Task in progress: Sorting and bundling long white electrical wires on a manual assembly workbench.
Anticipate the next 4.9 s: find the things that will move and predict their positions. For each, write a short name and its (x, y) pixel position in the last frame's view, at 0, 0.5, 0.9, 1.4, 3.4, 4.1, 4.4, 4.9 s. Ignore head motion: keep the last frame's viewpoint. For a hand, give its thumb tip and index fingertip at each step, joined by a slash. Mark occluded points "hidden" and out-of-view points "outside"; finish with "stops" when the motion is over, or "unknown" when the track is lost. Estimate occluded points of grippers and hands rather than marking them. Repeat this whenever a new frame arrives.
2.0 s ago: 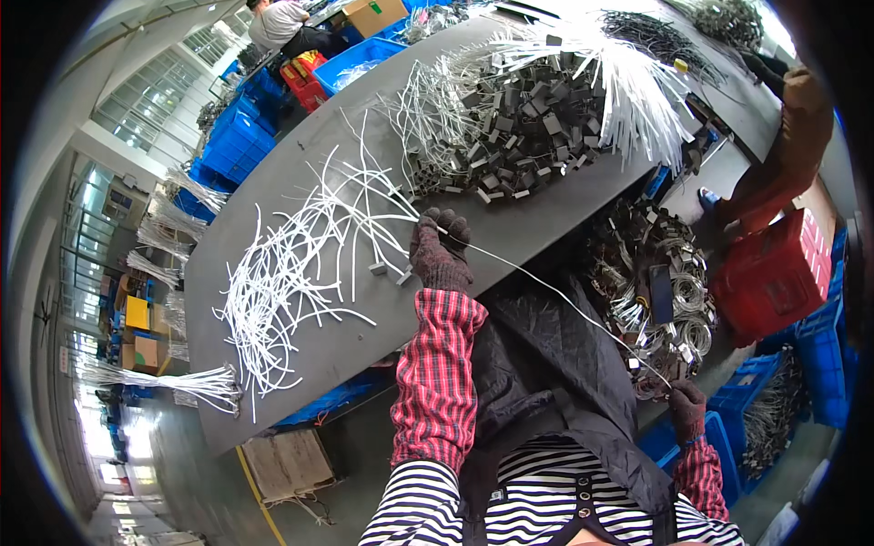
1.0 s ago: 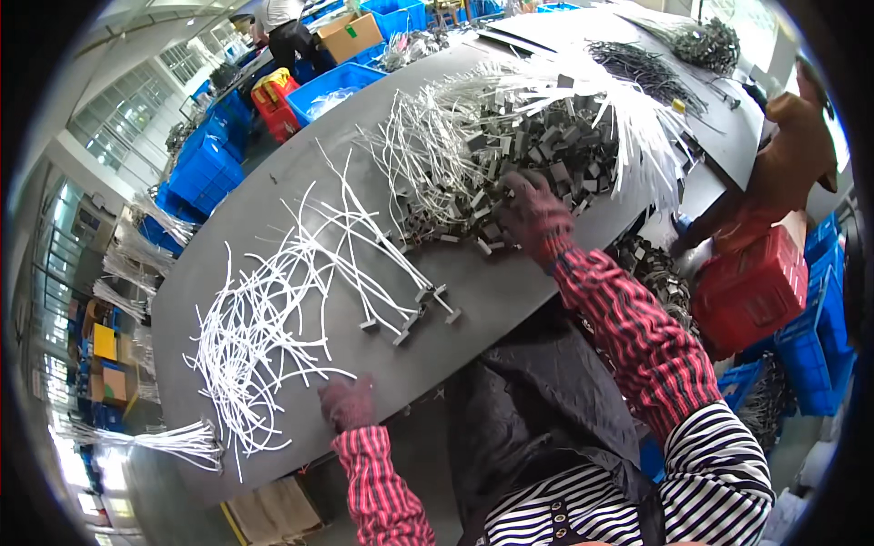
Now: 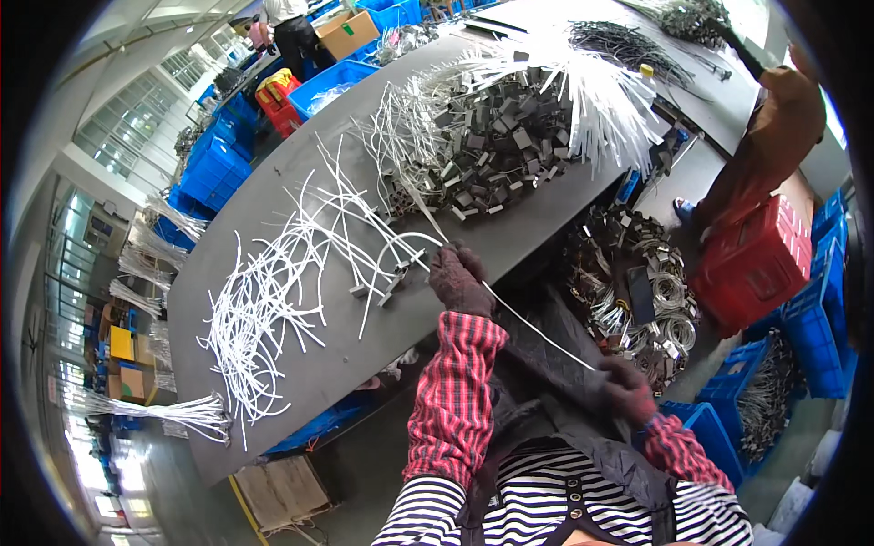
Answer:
thin wire with metal end piece: (489, 291) (535, 317) (527, 318) (436, 235) (382, 215) hidden hidden hidden
white sleeve tube: (386, 250) (365, 251) (365, 252) (403, 208) (378, 213) hidden hidden hidden
thin wire with metal end piece: hidden hidden hidden hidden (437, 164) (441, 188) (438, 183) (472, 224)
white sleeve tube: hidden hidden hidden hidden (278, 306) (408, 234) (405, 224) (425, 236)
left hand: (445, 247)/(456, 245) (415, 235)/(425, 230) (400, 262)/(413, 254) (493, 278)/(506, 275) (304, 307)/(307, 311) (475, 261)/(479, 249) (472, 246)/(478, 240) (471, 259)/(480, 257)
right hand: (604, 384)/(601, 374) (662, 401)/(656, 398) (652, 387)/(648, 387) (565, 342)/(557, 340) (474, 213)/(476, 188) (494, 271)/(499, 256) (493, 254)/(498, 241) (529, 336)/(526, 325)

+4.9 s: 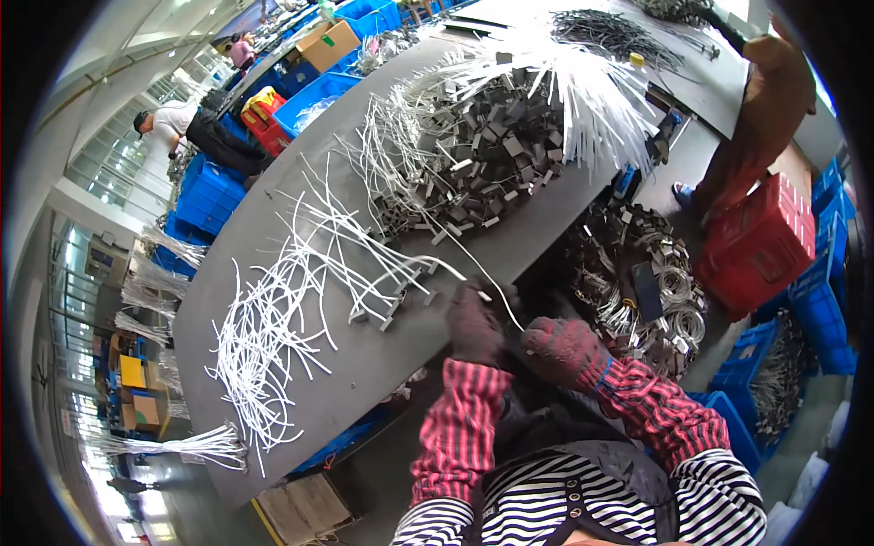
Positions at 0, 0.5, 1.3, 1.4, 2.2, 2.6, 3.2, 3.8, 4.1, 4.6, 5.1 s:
thin wire with metal end piece: (462, 247) (556, 321) (546, 335) (500, 304) (378, 227) (384, 223) hidden hidden hidden hidden hidden
white sleeve tube: (415, 261) (391, 253) (379, 259) (416, 243) (374, 223) (381, 221) hidden hidden hidden hidden hidden
thin wire with metal end piece: hidden hidden hidden hidden hidden (417, 183) (414, 216) stops
white sleeve tube: hidden hidden hidden hidden (319, 296) (338, 273) (368, 304) (177, 318) (270, 328) (334, 377) (338, 296)
white sleeved wire with metal end piece: hidden hidden hidden hidden hidden (364, 275) (380, 303) (388, 302) (365, 319) (365, 319) hidden
white sleeved wire with metal end piece: hidden hidden hidden hidden hidden (371, 267) (387, 298) (396, 295) (382, 301) (380, 293) hidden
left hand: (464, 281)/(473, 278) (444, 254)/(454, 250) (442, 269)/(452, 265) (479, 286)/(491, 286) (384, 295)/(381, 300) (342, 329)/(341, 329) (429, 327)/(437, 328) (205, 364)/(213, 352) (278, 367)/(290, 366) (420, 389)/(419, 382) (410, 317)/(417, 315)
right hand: (530, 357)/(527, 347) (660, 399)/(659, 399) (660, 412)/(656, 411) (637, 398)/(632, 395) (435, 289)/(429, 248) (482, 252)/(462, 239) (471, 282)/(463, 275) (478, 370)/(456, 352) (406, 312)/(396, 290) (448, 371)/(433, 348) (471, 263)/(472, 266)

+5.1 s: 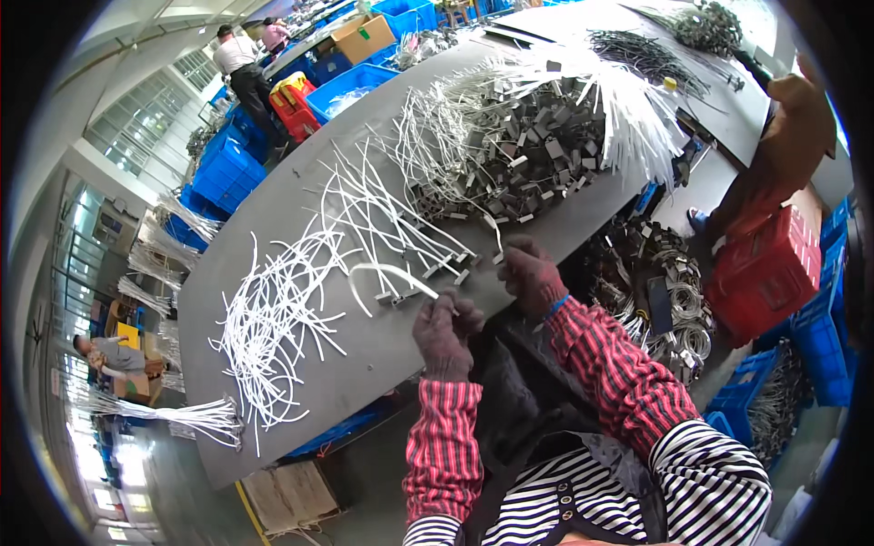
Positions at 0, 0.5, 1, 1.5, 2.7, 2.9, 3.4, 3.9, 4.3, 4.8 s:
thin wire with metal end piece: (462, 199) (485, 249) (552, 304) (556, 312) (560, 325) (556, 322) (557, 326) (473, 277) (446, 274) (431, 265)
white sleeve tube: (378, 266) (405, 244) (390, 232) (379, 253) (393, 244) (380, 247) (383, 249) (444, 253) (418, 255) (432, 258)
left hand: (445, 296)/(451, 295) (473, 233)/(482, 236) (451, 216)/(459, 217) (431, 246)/(442, 243) (440, 262)/(451, 256) (424, 259)/(436, 254) (430, 260)/(438, 254) (517, 302)/(525, 301) (479, 297)/(483, 294) (499, 311)/(505, 315)
right hand: (508, 251)/(507, 255) (533, 348)/(534, 335) (658, 410)/(661, 410) (675, 413)/(671, 412) (666, 417)/(661, 417) (669, 416)/(665, 416) (670, 417)/(667, 417) (597, 377)/(590, 375) (569, 363)/(556, 360) (550, 359)/(540, 357)

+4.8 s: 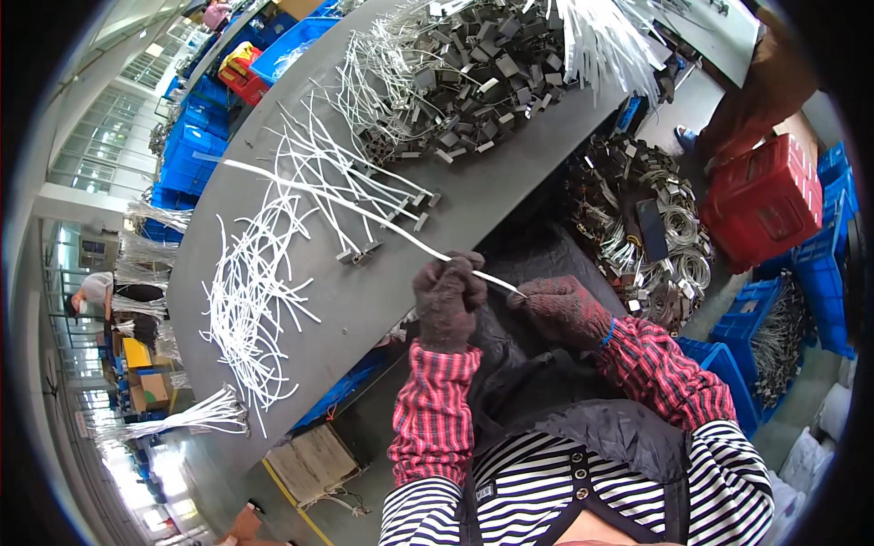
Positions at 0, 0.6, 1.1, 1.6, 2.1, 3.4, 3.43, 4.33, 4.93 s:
thin wire with metal end piece: (377, 218) (395, 210) (368, 282) (353, 281) (341, 311) (353, 330) (354, 334) (435, 294) (400, 299)
white sleeve tube: (369, 214) (389, 206) (358, 280) (344, 278) (334, 310) (347, 333) (348, 336) (442, 294) (400, 299)
left hand: (461, 259)/(469, 263) (510, 291)/(467, 235) (460, 287)/(474, 287) (477, 309)/(477, 306) (463, 299)/(462, 294) (463, 296)/(463, 290) (466, 297)/(467, 289) (338, 289)/(339, 274) (264, 280)/(277, 270)
right hand: (527, 308)/(517, 305) (511, 269)/(513, 289) (516, 277)/(512, 302) (508, 309)/(499, 293) (478, 301)/(470, 286) (511, 302)/(497, 255) (510, 303)/(496, 255) (602, 296)/(598, 288) (606, 321)/(608, 313)

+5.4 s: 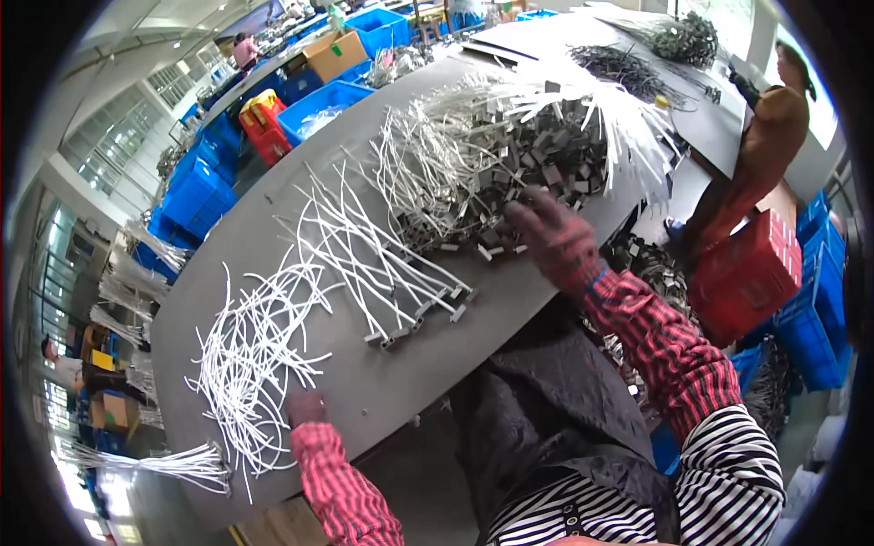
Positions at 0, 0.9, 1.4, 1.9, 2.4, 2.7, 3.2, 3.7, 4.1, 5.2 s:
thin wire with metal end piece: hidden (529, 331) (565, 344) (489, 308) (355, 267) (382, 274) (392, 255) hidden hidden hidden
white sleeve tube: (279, 349) (415, 285) (375, 235) (419, 249) (355, 267) (382, 274) (392, 255) hidden hidden hidden
thin wire with metal end piece: hidden hidden hidden hidden hidden hidden hidden (466, 227) (513, 290) (497, 274)
white sleeve tube: hidden hidden hidden hidden hidden hidden (285, 364) (393, 336) (432, 291) (457, 237)
left hand: (315, 389)/(318, 395) (500, 289)/(508, 290) (431, 277)/(446, 269) (523, 325)/(538, 323) (462, 307)/(473, 304) (438, 300)/(447, 301) (315, 385)/(310, 390) (456, 355)/(457, 345) (500, 286)/(510, 286) (572, 344)/(584, 345)
right hand: (527, 240)/(513, 213) (639, 411)/(640, 401) (682, 424)/(679, 422) (628, 400)/(623, 381) (482, 321)/(484, 278) (487, 338)/(480, 291) (518, 237)/(500, 213) (531, 338)/(525, 319) (592, 424)/(591, 404) (624, 398)/(619, 392)

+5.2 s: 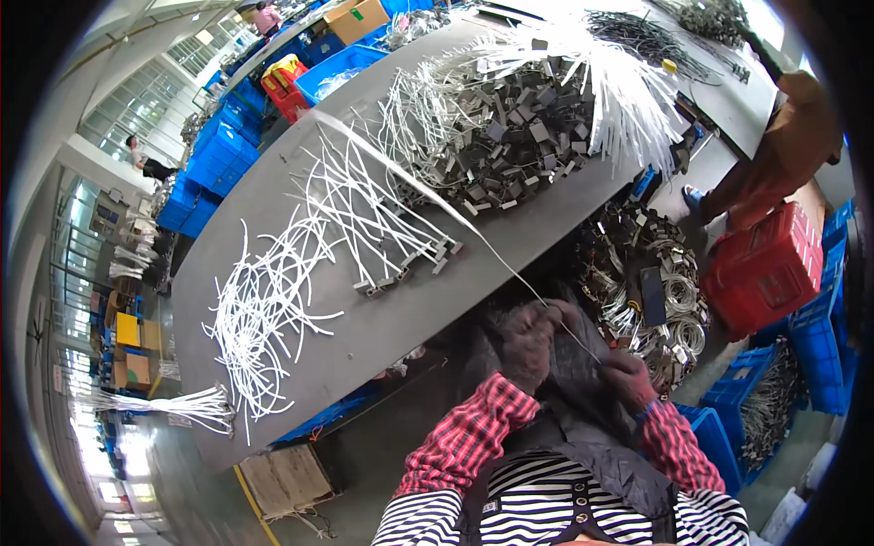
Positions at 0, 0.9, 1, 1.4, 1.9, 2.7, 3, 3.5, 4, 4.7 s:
thin wire with metal end piece: (471, 228) (398, 238) (367, 237) (385, 203) (392, 197) hidden hidden hidden hidden hidden
white sleeve tube: (423, 190) (398, 238) (367, 237) (385, 203) (392, 197) hidden hidden hidden hidden hidden
thin wire with metal end piece: hidden hidden hidden hidden (476, 126) (537, 284) (575, 314) (566, 319) (565, 321) (454, 241)
white sleeve tube: hidden hidden hidden hidden (289, 302) (448, 230) (416, 223) (443, 253) (396, 204) (404, 206)
left hand: (546, 305)/(559, 308) (468, 280)/(483, 280) (456, 283)/(466, 284) (353, 301)/(347, 301) (322, 318)/(324, 322) (495, 242)/(503, 243) (461, 228)/(470, 219) (454, 250)/(467, 244) (437, 249)/(450, 243) (502, 283)/(513, 289)
right hand: (610, 373)/(606, 366) (517, 326)/(514, 316) (504, 331)/(499, 299) (466, 264)/(456, 230) (513, 194)/(518, 176) (652, 401)/(651, 393) (676, 420)/(674, 415) (667, 412)/(665, 408) (674, 418)/(673, 415) (602, 361)/(594, 338)

